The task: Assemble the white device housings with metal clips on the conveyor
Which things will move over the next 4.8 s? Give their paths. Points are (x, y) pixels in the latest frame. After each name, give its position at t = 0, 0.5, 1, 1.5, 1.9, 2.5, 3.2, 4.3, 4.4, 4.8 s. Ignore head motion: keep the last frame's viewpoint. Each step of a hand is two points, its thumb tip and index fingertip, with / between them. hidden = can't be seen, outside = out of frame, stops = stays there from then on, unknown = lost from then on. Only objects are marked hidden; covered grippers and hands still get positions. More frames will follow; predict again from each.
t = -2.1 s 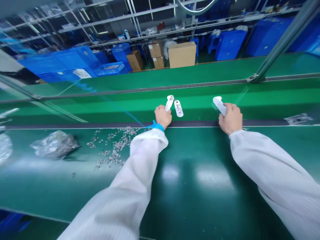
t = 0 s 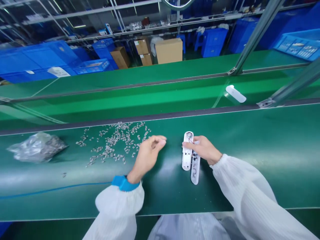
white two-part device housing: (190, 156) (189, 153) (190, 153) (198, 145) (196, 148) (191, 147) (187, 148) (188, 157) (191, 158) (200, 155)
left hand: (165, 140)/(165, 144) (184, 163)/(187, 167) (183, 164)/(183, 161) (184, 159)/(187, 155) (191, 158)/(189, 147) (188, 159)/(185, 142) (186, 156)/(184, 146) (188, 155)/(192, 168) (187, 153)/(193, 167) (195, 160)/(200, 159)
right hand: (182, 144)/(185, 146) (180, 144)/(185, 145) (182, 143)/(184, 143) (200, 131)/(195, 134) (193, 135)/(191, 147) (192, 142)/(185, 135) (201, 134)/(186, 136) (196, 143)/(186, 145) (196, 142)/(187, 145) (193, 136)/(198, 141)

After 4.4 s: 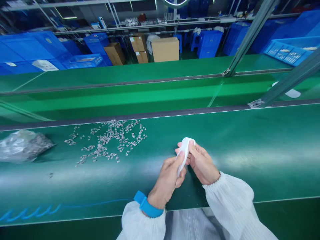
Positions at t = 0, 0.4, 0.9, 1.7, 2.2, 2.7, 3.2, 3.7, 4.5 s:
white two-part device housing: (183, 153) (194, 149) (199, 137) (216, 77) (216, 68) stops
left hand: (181, 150)/(187, 164) (188, 157)/(193, 156) (199, 164)/(199, 159) (166, 119)/(165, 117) (165, 124)/(167, 122) (143, 124)/(133, 121) (118, 125)/(117, 122) (121, 128)/(124, 128) (174, 126)/(177, 122)
right hand: (190, 139)/(181, 142) (187, 134)/(192, 138) (183, 136)/(193, 132) (212, 89)/(214, 87) (175, 118)/(173, 117) (174, 121)/(172, 119) (174, 123)/(171, 121) (173, 122)/(170, 120) (175, 120)/(169, 120)

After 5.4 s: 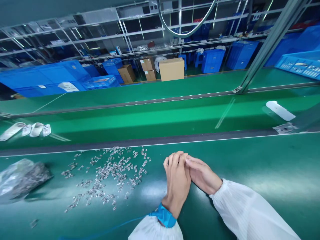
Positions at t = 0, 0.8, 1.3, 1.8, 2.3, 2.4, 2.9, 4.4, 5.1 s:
left hand: (186, 161)/(189, 154) (186, 162)/(189, 155) (186, 162)/(189, 155) (186, 162)/(189, 155) (191, 163)/(193, 157) (192, 164)/(194, 158) (192, 167)/(195, 161) (181, 160)/(188, 157) (187, 190)/(197, 184)
right hand: (187, 159)/(180, 157) (187, 159)/(180, 157) (187, 159)/(179, 156) (187, 159)/(180, 157) (191, 164)/(185, 162) (192, 165)/(187, 163) (195, 169)/(188, 165) (187, 161)/(178, 157) (194, 200)/(182, 187)

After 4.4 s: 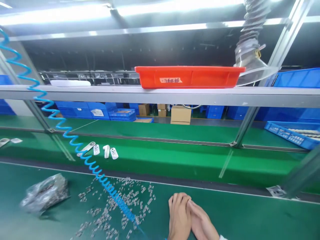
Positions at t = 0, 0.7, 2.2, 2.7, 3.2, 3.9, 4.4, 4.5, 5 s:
white two-part device housing: (109, 152) (109, 152) (109, 152) (109, 152) (146, 156) (218, 236) outside outside outside
left hand: (186, 202)/(193, 201) (190, 230)/(199, 229) outside/(67, 236) (124, 176)/(123, 176) (144, 157)/(143, 156) outside outside/(194, 237) outside/(194, 239) outside/(197, 239)
right hand: (191, 202)/(184, 197) (196, 236)/(187, 227) unknown

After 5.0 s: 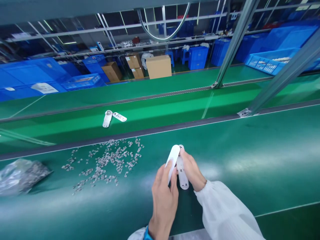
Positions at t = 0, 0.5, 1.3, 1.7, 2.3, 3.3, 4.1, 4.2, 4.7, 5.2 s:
white two-part device housing: (177, 165) (178, 160) (168, 161) (180, 163) (181, 169) (192, 106) (191, 117) stops
white two-part device housing: (110, 119) (110, 119) (110, 119) (110, 119) (110, 119) (149, 109) (147, 152) (132, 181) (141, 207) (144, 200)
left hand: (176, 172)/(175, 162) (177, 174)/(176, 158) (174, 170)/(170, 157) (180, 173)/(180, 171) (179, 164)/(186, 176) (152, 123)/(151, 122) (176, 154)/(170, 150) (178, 169)/(173, 165) (131, 148)/(130, 147) (137, 138)/(135, 136)
right hand: (180, 148)/(175, 159) (181, 155)/(174, 149) (179, 149)/(170, 147) (191, 149)/(180, 151) (189, 154)/(177, 156) (196, 115)/(195, 110) (178, 141)/(178, 135) (175, 152)/(174, 150) (173, 168)/(176, 170) (175, 168)/(179, 171)

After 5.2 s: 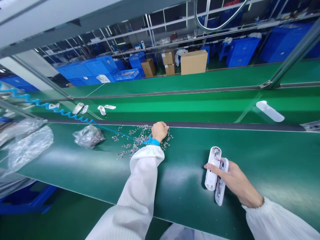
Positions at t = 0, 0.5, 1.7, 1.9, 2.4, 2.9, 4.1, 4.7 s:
white two-part device housing: (215, 172) (213, 166) (210, 161) (211, 162) (215, 153) (215, 156) stops
left hand: (168, 126)/(165, 124) (170, 131)/(168, 130) (201, 172)/(203, 176) (200, 175)/(204, 179) (207, 169)/(207, 164) (212, 167)/(207, 159) (207, 167)/(209, 154) (210, 169)/(207, 152)
right hand: (208, 163)/(209, 167) (203, 159)/(206, 163) (200, 158)/(204, 160) (200, 159)/(205, 161) (218, 142)/(207, 142) (219, 142)/(212, 149) (217, 153)/(207, 150) (215, 154)/(208, 146)

